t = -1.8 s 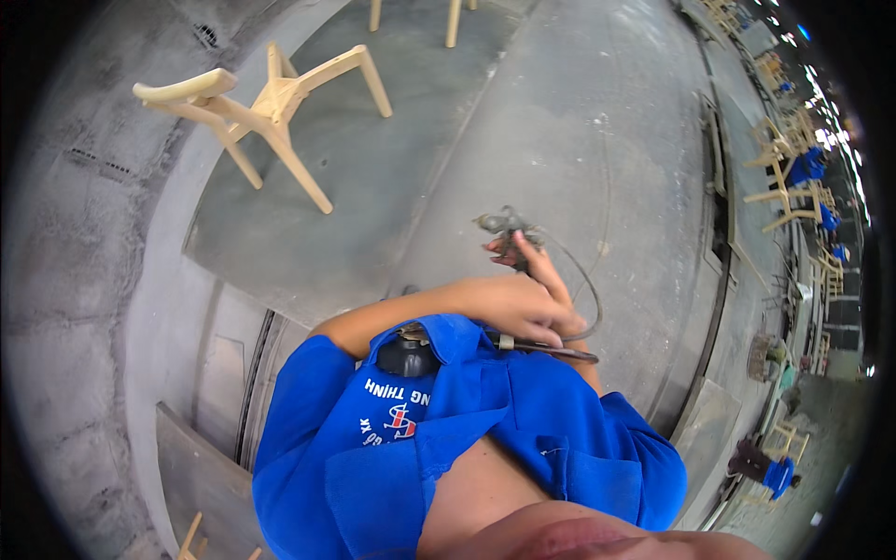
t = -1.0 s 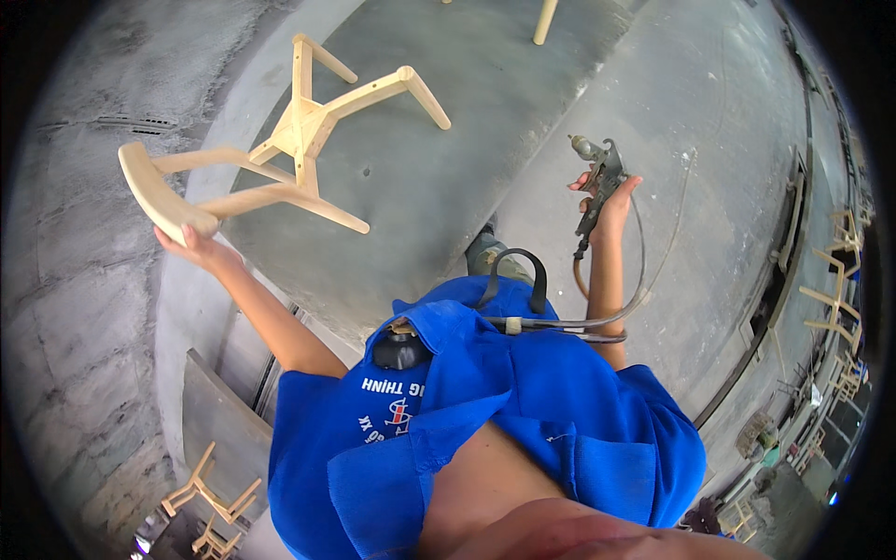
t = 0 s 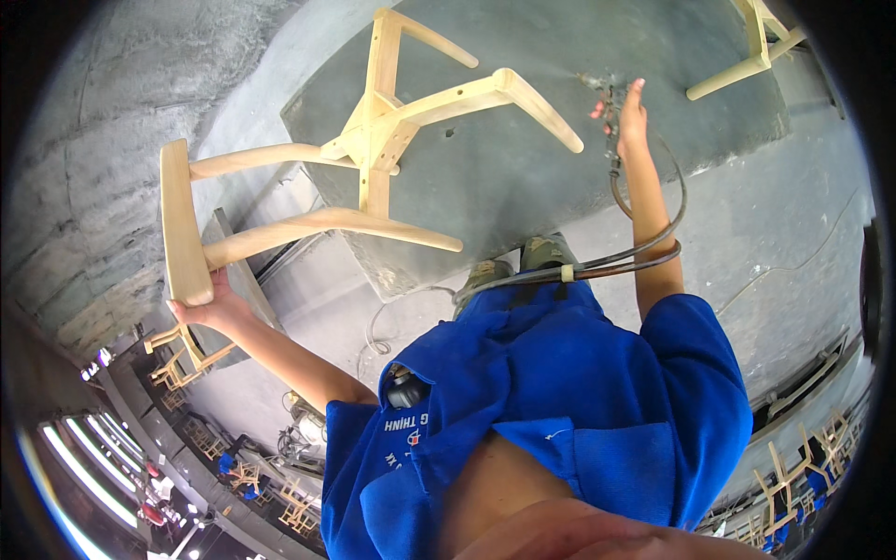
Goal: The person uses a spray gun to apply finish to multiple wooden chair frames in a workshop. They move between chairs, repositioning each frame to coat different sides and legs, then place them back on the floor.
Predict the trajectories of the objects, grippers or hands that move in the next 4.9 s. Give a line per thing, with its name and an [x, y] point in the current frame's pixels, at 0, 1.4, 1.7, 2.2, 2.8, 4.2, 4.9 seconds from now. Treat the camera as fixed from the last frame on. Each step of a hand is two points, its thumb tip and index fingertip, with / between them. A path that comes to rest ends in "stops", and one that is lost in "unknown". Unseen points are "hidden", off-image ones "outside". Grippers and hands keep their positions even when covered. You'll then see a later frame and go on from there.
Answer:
metal spray gun: [610, 109] [586, 254] [480, 266] [500, 316] [486, 296] [464, 240] [388, 213]
light wooden chair frame: [357, 147] [327, 150] [323, 154] [320, 179] [323, 206] [318, 200] [314, 264]
bundled spray gun hoses: [574, 272] [488, 391] [464, 399] [452, 413] [471, 394] [464, 342] [446, 376]
left hand: [167, 304]/[176, 259] [129, 199]/[140, 187] [135, 195]/[141, 185] [139, 211]/[135, 201] [144, 228]/[149, 219] [139, 236]/[138, 227] [190, 318]/[180, 298]
right hand: [639, 80]/[604, 94] [602, 292]/[580, 265] [497, 293]/[486, 266] [538, 345]/[491, 289] [509, 286]/[476, 286] [476, 217]/[460, 226] [403, 182]/[379, 198]

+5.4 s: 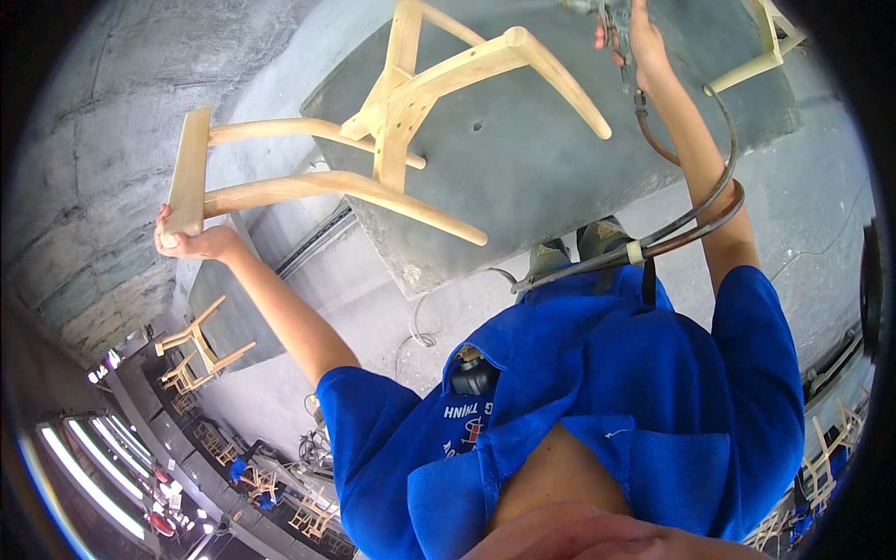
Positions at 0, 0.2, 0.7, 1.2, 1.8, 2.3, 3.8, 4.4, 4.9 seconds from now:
metal spray gun: [616, 25] [639, 74] [717, 164] [728, 165] [653, 71] [677, 179] [507, 95] [457, 128] [528, 123]
light wooden chair frame: [378, 129] [374, 121] [494, 64] [547, 43] [482, 85] [475, 45] [385, 70] [386, 67] [368, 67]
bundled spray gun hoses: [634, 252] [639, 249] [670, 255] [677, 262] [649, 241] [631, 275] [521, 285] [519, 287] [531, 326]
left hand: [169, 235]/[163, 217] [166, 232]/[162, 215] [530, 132]/[479, 119] [399, 79]/[389, 65] outside [475, 177]/[430, 164] [447, 180]/[434, 163] [443, 181]/[432, 165] [434, 177]/[424, 161]
right hand: outside/[606, 20] [653, 45]/[632, 71] [745, 142]/[704, 151] [754, 157]/[714, 153] [676, 52]/[637, 65] [690, 157]/[666, 177] [531, 97]/[494, 105] [459, 130]/[460, 123] [539, 156]/[529, 124]

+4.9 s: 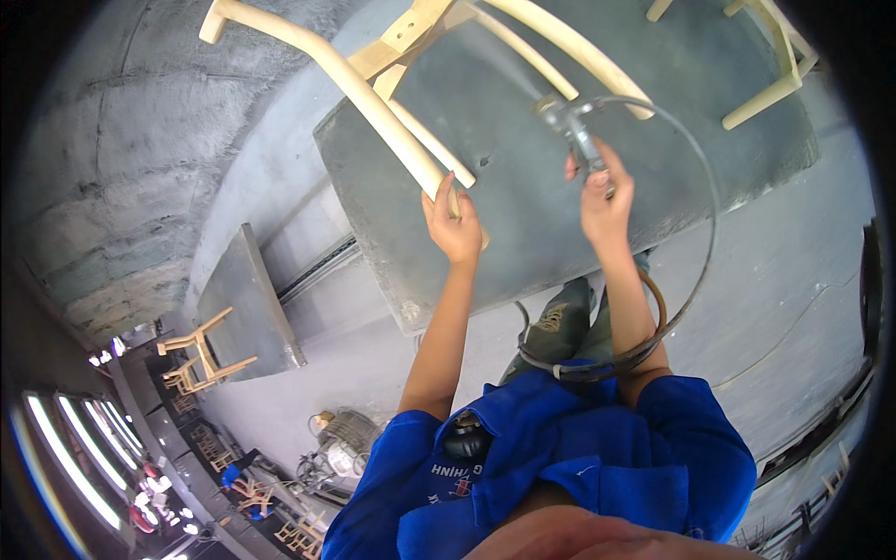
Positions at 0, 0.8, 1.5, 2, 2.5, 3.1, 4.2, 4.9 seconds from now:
metal spray gun: [577, 133] outside hidden hidden [756, 313] [767, 180] [759, 291] [694, 320]
light wooden chair frame: [399, 53] [376, 67] [399, 90] [458, 94] [493, 101] [515, 160] stops
bundled spray gun hoses: [567, 371] [569, 430] [570, 494] [652, 434] [681, 413] [712, 347] [729, 406] [665, 433]
left hand: [463, 195]/[453, 176] [488, 239]/[456, 227] [517, 266]/[480, 252] [544, 273]/[535, 279] [507, 233]/[498, 235] [554, 376]/[547, 386] [629, 409]/[612, 431] [523, 424]/[518, 441]
right hand: [591, 169]/[574, 137] outside unknown

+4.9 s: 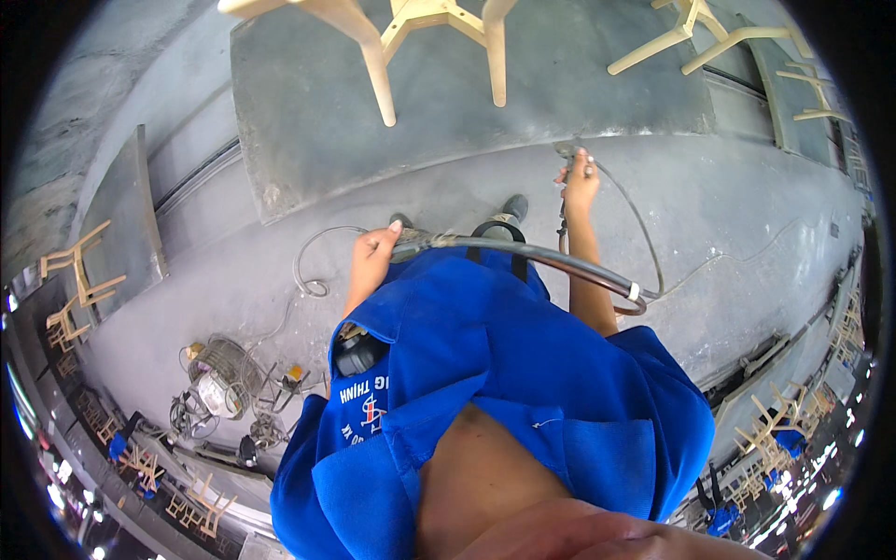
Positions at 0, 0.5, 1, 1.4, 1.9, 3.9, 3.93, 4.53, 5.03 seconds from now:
metal spray gun: [571, 168] [457, 113] [536, 193] [500, 134] [472, 170] [104, 284] [93, 277] [772, 232] [278, 230]
bundled spray gun hoses: [553, 259] [449, 305] [398, 355] [394, 346] [447, 295] [201, 397] [196, 400] [255, 398] [276, 393]
left hand: [396, 224]/[389, 253] [291, 247]/[297, 271] [305, 224]/[309, 246] [282, 257]/[287, 278] [293, 274]/[301, 297] [199, 250]/[218, 258] [194, 255]/[215, 263] [203, 251]/[223, 261] [240, 244]/[259, 256]
right hand: [579, 150]/[571, 151] [455, 135]/[453, 104] [519, 199]/[550, 171] [480, 138]/[509, 119] [480, 153]/[474, 161] [104, 289]/[110, 258] [91, 280]/[103, 256] unknown

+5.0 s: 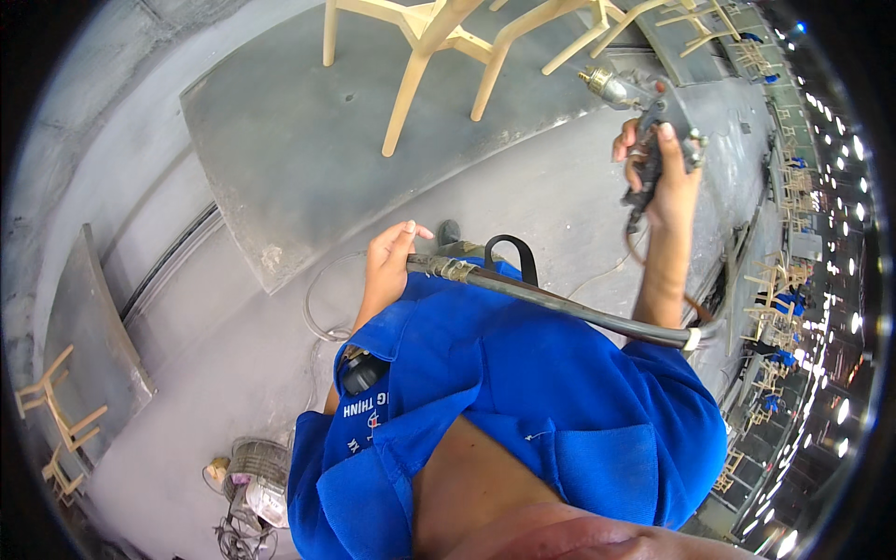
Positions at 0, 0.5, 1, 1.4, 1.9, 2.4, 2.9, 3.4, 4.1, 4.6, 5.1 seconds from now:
metal spray gun: [651, 123] [586, 148] [534, 181] [324, 134] [264, 33] [253, 72] [309, 97] [380, 121] [356, 89] [375, 123] [666, 192]
bundled spray gun hoses: [588, 314] [570, 258] [550, 252] [387, 229] [273, 246] [256, 220] [359, 205] [416, 283] [369, 288] [423, 268] [481, 351]
left hand: [411, 223]/[430, 237] [441, 212]/[451, 228] [370, 206]/[383, 215] [230, 288]/[247, 282] [231, 324]/[245, 313] [218, 329]/[229, 318] [207, 257]/[224, 250] [287, 184]/[304, 199] [256, 224]/[275, 228] [272, 203]/[294, 213] [346, 169]/[362, 193]
right hand: [664, 123]/[646, 98] [603, 147]/[583, 146] [529, 174]/[524, 176] [307, 141]/[321, 137] [256, 43]/[276, 29] [245, 80]/[264, 71] [300, 103]/[318, 105] [372, 129]/[390, 117] [342, 98]/[369, 89] [355, 132]/[375, 129] [699, 193]/[671, 185]

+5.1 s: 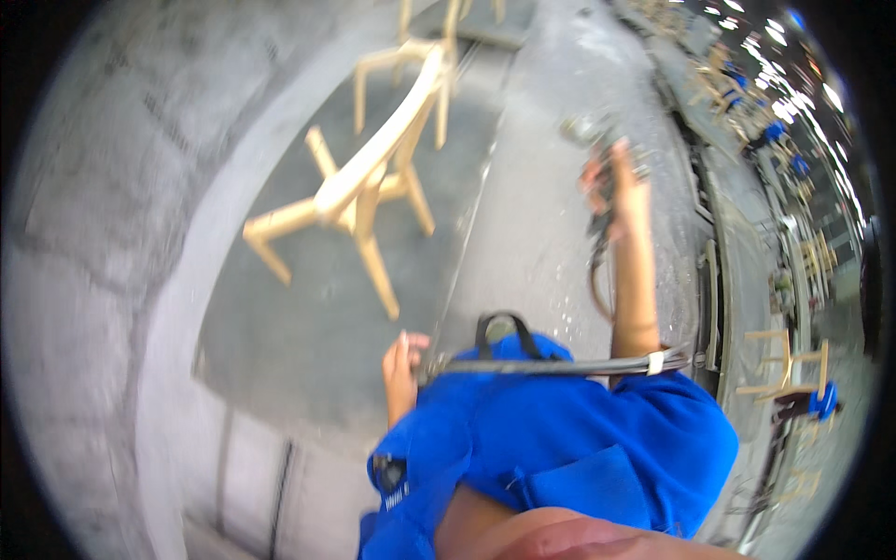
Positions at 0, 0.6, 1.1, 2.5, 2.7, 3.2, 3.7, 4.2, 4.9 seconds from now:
metal spray gun: [599, 165] [557, 244] [546, 230] [504, 217] [505, 232] [450, 180] [446, 148] [492, 177] [556, 229]
light wooden chair frame: [357, 196] [356, 200] [419, 198] [303, 219] [303, 219] [303, 219] [303, 219] [303, 219] [311, 211]
bundled spray gun hoses: [588, 367] [570, 336] [579, 305] [543, 287] [531, 276] [498, 280] [524, 258] [539, 260] [572, 275]
left hand: [399, 336]/[423, 342] [276, 240]/[290, 211] [524, 278]/[513, 243] [462, 341]/[464, 349] [441, 326]/[437, 332] [404, 247]/[373, 249] [417, 246]/[379, 249] [409, 266]/[380, 249] [434, 209]/[397, 203]
right hand: [616, 145]/[597, 156] [556, 232]/[545, 243] [544, 221]/[539, 236] [514, 193]/[496, 221] [509, 209]/[499, 235] [466, 161]/[444, 181] [465, 131]/[438, 153] [505, 159]/[485, 181] [567, 211]/[551, 232]

